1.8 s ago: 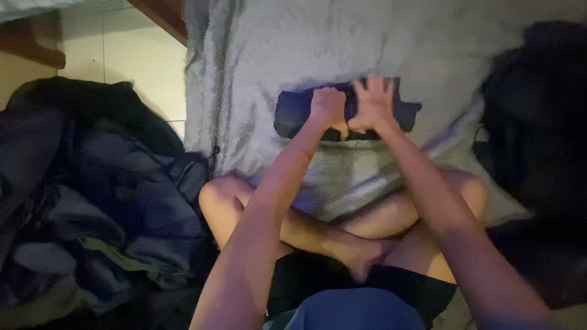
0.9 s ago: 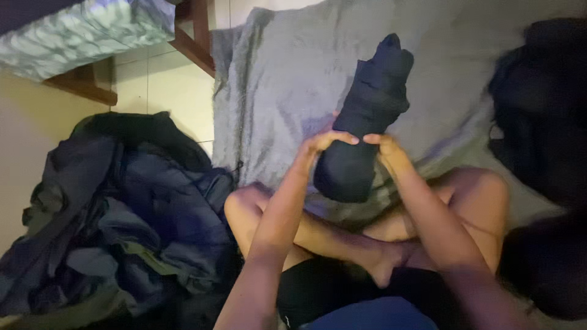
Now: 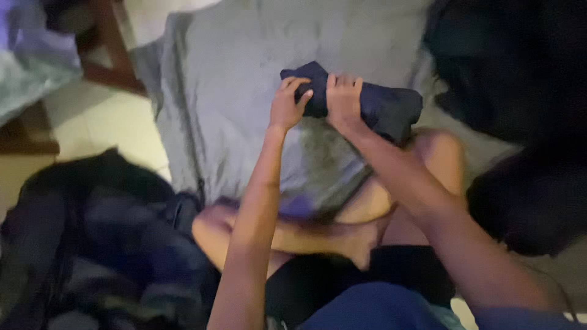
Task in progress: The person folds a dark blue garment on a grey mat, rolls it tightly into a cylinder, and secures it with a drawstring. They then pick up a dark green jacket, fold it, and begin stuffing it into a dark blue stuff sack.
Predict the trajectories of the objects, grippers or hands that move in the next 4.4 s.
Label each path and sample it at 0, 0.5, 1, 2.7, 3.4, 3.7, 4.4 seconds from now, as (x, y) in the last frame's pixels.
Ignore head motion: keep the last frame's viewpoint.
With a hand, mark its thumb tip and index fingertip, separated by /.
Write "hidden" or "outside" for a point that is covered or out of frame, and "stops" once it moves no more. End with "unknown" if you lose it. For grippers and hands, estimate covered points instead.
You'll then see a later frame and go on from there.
rolled dark blue garment: (358, 103) (357, 100) (369, 94) (356, 100) (332, 134) (324, 134) (335, 138)
dark blue drawstring stuff sack: hidden (468, 26) (380, 23) (227, 25) (261, 104) (264, 101) (280, 83)
left hand: (319, 90)/(317, 77) (454, 60)/(477, 46) (327, 37)/(338, 26) (205, 46)/(209, 3) (235, 141)/(253, 98) (260, 123)/(264, 87) (306, 135)/(309, 132)
right hand: (332, 99)/(334, 83) (348, 77)/(365, 59) (335, 114)/(341, 70) (338, 127)/(338, 86) (307, 152)/(298, 113) (296, 138)/(307, 105) (299, 130)/(318, 94)

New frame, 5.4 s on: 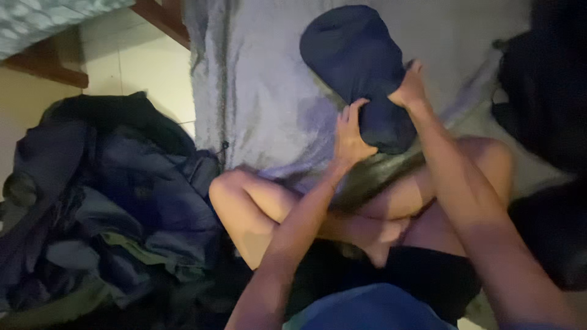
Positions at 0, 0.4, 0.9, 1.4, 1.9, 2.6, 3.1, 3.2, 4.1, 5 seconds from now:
rolled dark blue garment: (383, 128) (377, 122) (344, 106) (353, 107) (354, 114) (340, 118) (341, 121) (341, 121) hidden hidden
dark blue drawstring stuff sack: (351, 55) (347, 55) (338, 46) (342, 49) (347, 56) (335, 61) (334, 62) (335, 61) (341, 69) (344, 66)
left hand: (376, 147)/(373, 93) (368, 144)/(354, 97) (342, 104)/(310, 87) (361, 101)/(327, 78) (342, 103)/(331, 101) (338, 130)/(317, 109) (330, 129)/(320, 107) (329, 129)/(316, 109) (336, 121)/(304, 103) (327, 123)/(306, 98)
right hand: (365, 70)/(411, 53) (399, 85)/(406, 76) (358, 76)/(360, 78) (369, 67)/(363, 62) (361, 129)/(363, 84) (357, 120)/(363, 81) (362, 125)/(367, 77) (360, 125)/(368, 84) (357, 132)/(373, 95) (358, 100)/(377, 81)

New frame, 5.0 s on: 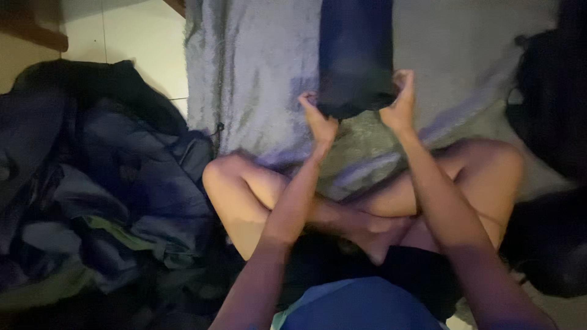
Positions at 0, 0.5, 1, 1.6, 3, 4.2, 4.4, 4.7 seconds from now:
dark blue drawstring stuff sack: (356, 50) (353, 50) (341, 66) (326, 61) (313, 65) (312, 66) (311, 63) (305, 64)
left hand: (331, 112)/(312, 84) (356, 105)/(337, 88) (360, 133)/(355, 139) (332, 85)/(309, 76) (356, 126)/(367, 90) (373, 111)/(368, 107) (371, 110)/(364, 107) (373, 108)/(361, 101)
right hand: (367, 90)/(390, 70) (371, 89)/(385, 89) (394, 79)/(388, 75) (352, 120)/(332, 92) (370, 106)/(364, 98) (369, 104)/(372, 97) (384, 86)/(388, 84) (389, 40)/(386, 46)

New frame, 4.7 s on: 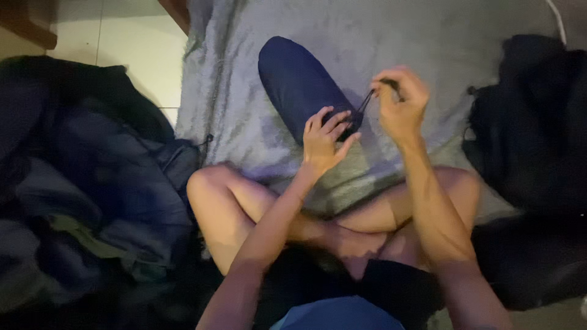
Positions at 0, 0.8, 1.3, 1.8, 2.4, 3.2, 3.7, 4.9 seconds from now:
left hand: (360, 135)/(350, 129) (337, 133)/(352, 118) (347, 147)/(361, 118) (367, 145)/(364, 122) (352, 122)/(353, 116) (370, 160)/(359, 146) (366, 148)/(367, 135) (349, 153)/(342, 160)
right hand: (378, 79)/(376, 83) (367, 153)/(363, 143) (346, 137)/(354, 149) (357, 126)/(362, 143) (364, 127)/(379, 147) (363, 116)/(358, 108) (363, 115)/(360, 112) (361, 129)/(370, 126)

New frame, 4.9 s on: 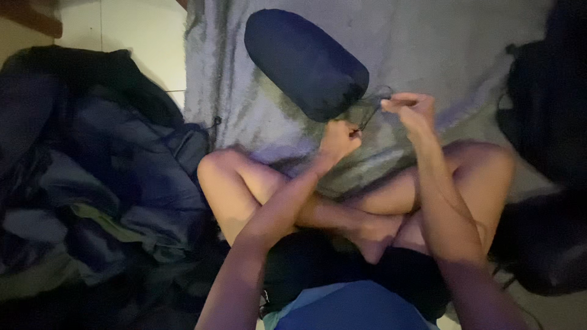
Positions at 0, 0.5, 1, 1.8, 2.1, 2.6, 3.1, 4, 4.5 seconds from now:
dark blue drawstring stuff sack: (306, 64) (309, 64) (308, 67) (309, 59) (303, 50) (296, 46) (293, 47) stops
left hand: (365, 131)/(358, 140) (375, 126)/(370, 108) (375, 123)/(377, 130) (378, 130)/(377, 135) (360, 81)/(358, 88) (346, 84)/(347, 83) (357, 96)/(359, 94) (343, 108)/(343, 106) (347, 111)/(347, 111)
right hand: (379, 104)/(390, 100) (369, 99)/(373, 86) (366, 115)/(368, 106) (355, 88)/(361, 84) (348, 100)/(353, 87) (355, 102)/(360, 106) (342, 93)/(344, 80) (332, 101)/(333, 101) (344, 99)/(339, 98)

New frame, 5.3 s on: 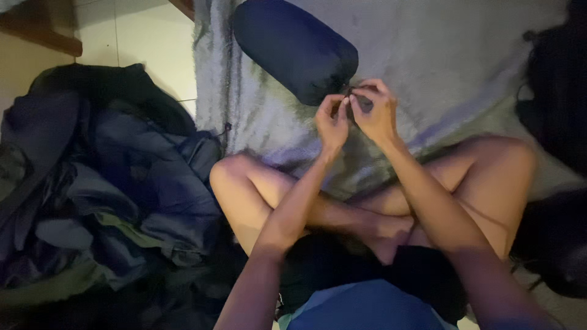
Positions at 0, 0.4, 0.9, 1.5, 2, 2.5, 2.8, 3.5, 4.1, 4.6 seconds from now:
left hand: (347, 97)/(351, 96) (342, 99)/(346, 98) (344, 103)/(347, 105) (345, 100)/(346, 103) (345, 96)/(350, 95) (347, 94)/(349, 93) (339, 93)/(364, 83) (352, 91)/(357, 82) (349, 79)/(353, 86) (341, 89)/(350, 64)
right hand: (351, 98)/(353, 94) (347, 96)/(347, 89) (346, 94)/(345, 86) (340, 93)/(343, 87) (339, 91)/(343, 85) (346, 83)/(347, 83) (351, 90)/(349, 88) (352, 88)/(352, 91) (358, 98)/(357, 104) (375, 71)/(372, 71)

